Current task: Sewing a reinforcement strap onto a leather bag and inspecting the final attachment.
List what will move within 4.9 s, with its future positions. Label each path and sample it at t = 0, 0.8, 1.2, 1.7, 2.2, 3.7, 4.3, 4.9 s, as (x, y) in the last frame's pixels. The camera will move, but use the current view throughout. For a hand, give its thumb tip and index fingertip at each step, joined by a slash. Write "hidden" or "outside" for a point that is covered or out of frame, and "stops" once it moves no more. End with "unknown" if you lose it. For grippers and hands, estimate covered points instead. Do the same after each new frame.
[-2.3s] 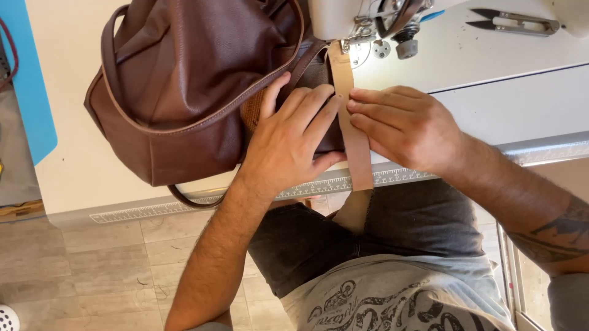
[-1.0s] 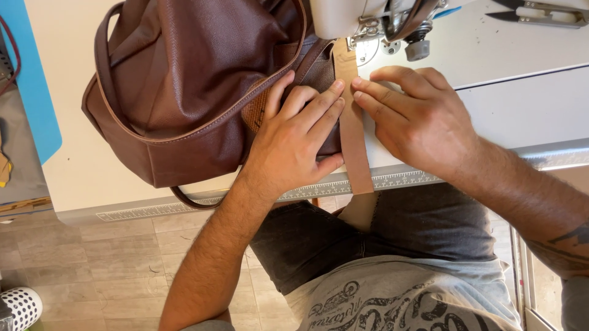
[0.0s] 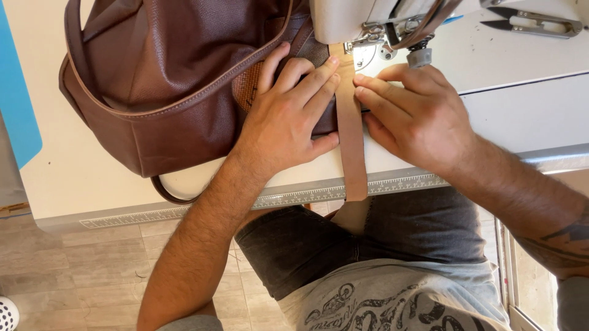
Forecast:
dark brown leather bag: (189, 69) (176, 68) (171, 22) (159, 32) (188, 57) (218, 109) (218, 112) (216, 116)
tan leather strip: (350, 124) (347, 144) (316, 141) (305, 146) (328, 138) (347, 153) (368, 136) (341, 137)
left hand: (340, 132)/(333, 77) (243, 107)/(245, 103) (246, 79)/(247, 80) (263, 78)/(276, 67) (282, 128)/(319, 83) (328, 157)/(334, 104) (329, 155)/(333, 105) (325, 152)/(327, 110)
right hand: (361, 103)/(359, 89) (348, 139)/(359, 92) (320, 127)/(328, 107) (292, 124)/(328, 73) (312, 183)/(324, 129) (337, 226)/(326, 211) (393, 128)/(379, 104) (356, 139)/(343, 133)

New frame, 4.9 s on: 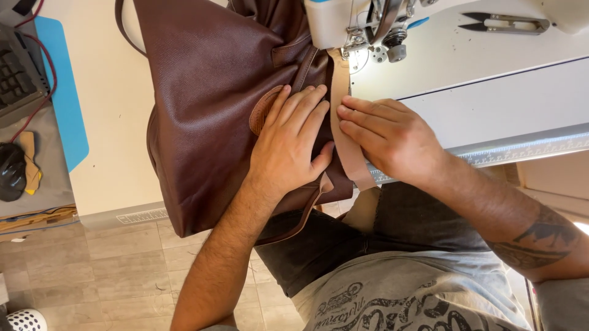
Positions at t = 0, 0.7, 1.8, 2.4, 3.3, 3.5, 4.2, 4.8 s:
dark brown leather bag: (235, 115) (233, 114) (220, 101) (234, 104) (212, 115) (226, 119) (230, 103) (230, 97)
left hand: (328, 143)/(328, 106) (331, 187)/(324, 165) (324, 172)/(287, 153) (342, 189)/(308, 184) (339, 200)/(339, 179) (357, 218)/(365, 193) (328, 107)/(328, 79) (328, 104)/(336, 78)
right hand: (353, 128)/(342, 124) (361, 146)/(339, 121) (355, 123)/(343, 118) (357, 122)/(345, 116) (350, 131)/(344, 125) (349, 130)/(342, 126) (350, 124)/(346, 124) (344, 118)/(339, 107)

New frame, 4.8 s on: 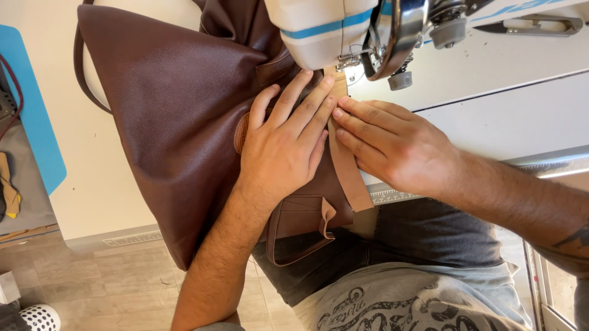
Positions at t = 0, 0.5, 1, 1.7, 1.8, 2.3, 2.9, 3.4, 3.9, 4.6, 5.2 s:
dark brown leather bag: (212, 124) (208, 124) (209, 120) (216, 117) (214, 121) (214, 123) (213, 122) (213, 130) (225, 144) (212, 169) (204, 160)
tan leather strip: (339, 143) (341, 145) (344, 142) (371, 134) (395, 127) (338, 145) (355, 170) (354, 166) (355, 170) (341, 175) (334, 190)
left hand: (326, 127)/(334, 96) (326, 125)/(335, 98) (324, 115)/(332, 91) (323, 111)/(327, 85) (317, 110)/(318, 102) (315, 113)/(325, 106) (314, 118)/(334, 115) (321, 126)/(349, 121) (307, 145)/(356, 123) (294, 174)/(324, 152) (326, 155)/(356, 120)
right hand: (344, 144)/(339, 131) (343, 150)/(345, 135) (350, 139)/(341, 120) (381, 121)/(367, 116) (391, 102)/(378, 92) (343, 135)/(344, 137) (357, 231)/(344, 209) (378, 238)/(384, 194) (382, 240)/(359, 235) (348, 223)/(329, 224) (294, 243)/(273, 241)

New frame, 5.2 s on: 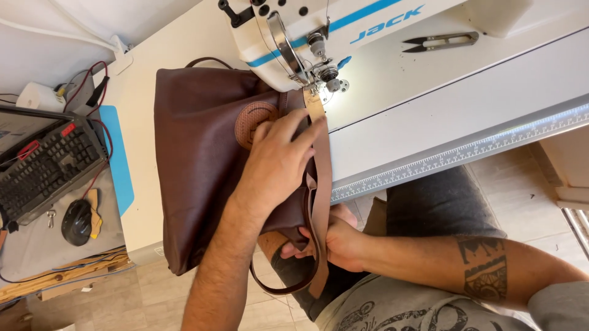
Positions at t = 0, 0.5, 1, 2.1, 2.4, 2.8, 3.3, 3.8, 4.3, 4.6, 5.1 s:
dark brown leather bag: (225, 161) (233, 158) (239, 157) (236, 154) (236, 154) (237, 153) (237, 151) (236, 150) (235, 146) stops
tan leather strip: (322, 179) (326, 170) (334, 167) (323, 143) (324, 145) (325, 146) (326, 146) (324, 144) (327, 142) stops
left hand: (309, 150)/(323, 121) (302, 135)/(310, 137) (313, 141)/(323, 126) (312, 137)/(321, 127) (312, 136)/(319, 127) (312, 137)/(318, 126) (313, 134)/(317, 123) (310, 129)/(316, 119) (309, 125)/(316, 115) stops
right hand: (298, 228)/(284, 233) (324, 245)/(317, 246) (337, 237)/(352, 244) (338, 147)/(328, 131) (337, 145)/(328, 130) (337, 144)/(328, 129) (337, 145)/(326, 128) (332, 137)/(324, 124) (334, 133)/(324, 119) stops

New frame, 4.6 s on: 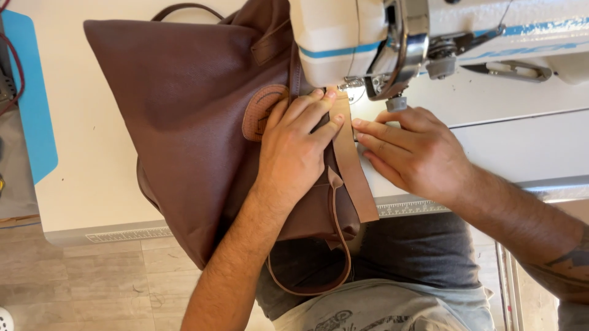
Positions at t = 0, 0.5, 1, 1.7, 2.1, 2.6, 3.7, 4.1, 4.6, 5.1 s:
dark brown leather bag: (221, 131) (222, 131) (218, 127) (227, 140) (224, 140) (220, 132) (225, 132) (217, 130) (220, 125) (219, 117)
tan leather strip: (347, 156) (351, 158) (349, 157) (350, 159) (351, 166) (346, 164) (412, 171) (343, 164) stops
left hand: (330, 128)/(340, 116) (328, 128)/(338, 119) (329, 123)/(337, 116) (324, 118)/(340, 119) (322, 116)/(341, 116) (318, 107)/(337, 111) (344, 241)/(338, 215) (316, 225)/(312, 204) (327, 149)/(339, 132) (327, 142)/(336, 124)
right hand: (361, 148)/(357, 135) (365, 148)/(355, 132) (363, 142)/(351, 130) (368, 151)/(351, 131) (367, 152)/(347, 131) (366, 153)/(347, 126) (387, 129)/(381, 130) (355, 161)/(340, 155) (353, 161)/(339, 153) (350, 149)/(337, 143)

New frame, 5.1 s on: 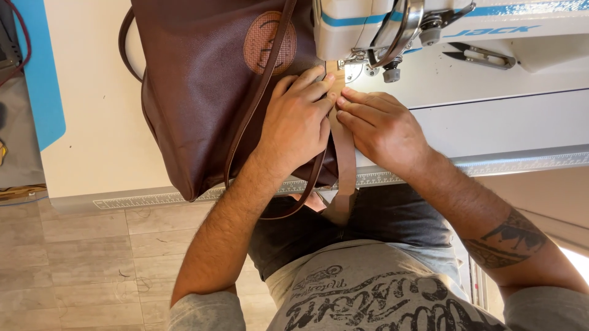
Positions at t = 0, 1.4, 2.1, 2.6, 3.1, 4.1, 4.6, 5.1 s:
dark brown leather bag: (230, 87) (235, 100) (241, 133) (242, 140) (233, 127) (221, 119) (218, 112) (275, 119)
tan leather strip: (342, 136) (366, 149) (344, 156) (336, 154) (344, 149) (345, 143) (340, 144) (337, 147)
left hand: (326, 114)/(335, 99) (324, 131)/(328, 118) (328, 151)/(338, 118) (320, 147)/(314, 128) (332, 152)/(336, 114) (330, 140)/(331, 104) (330, 130)/(330, 96) (340, 128)/(339, 106)
right hand: (347, 118)/(336, 114) (363, 132)/(354, 120) (350, 136)/(345, 133) (340, 130)/(338, 125) (347, 128)/(344, 125) (347, 108)/(342, 110) (344, 110)/(343, 109) (346, 113)/(351, 112)

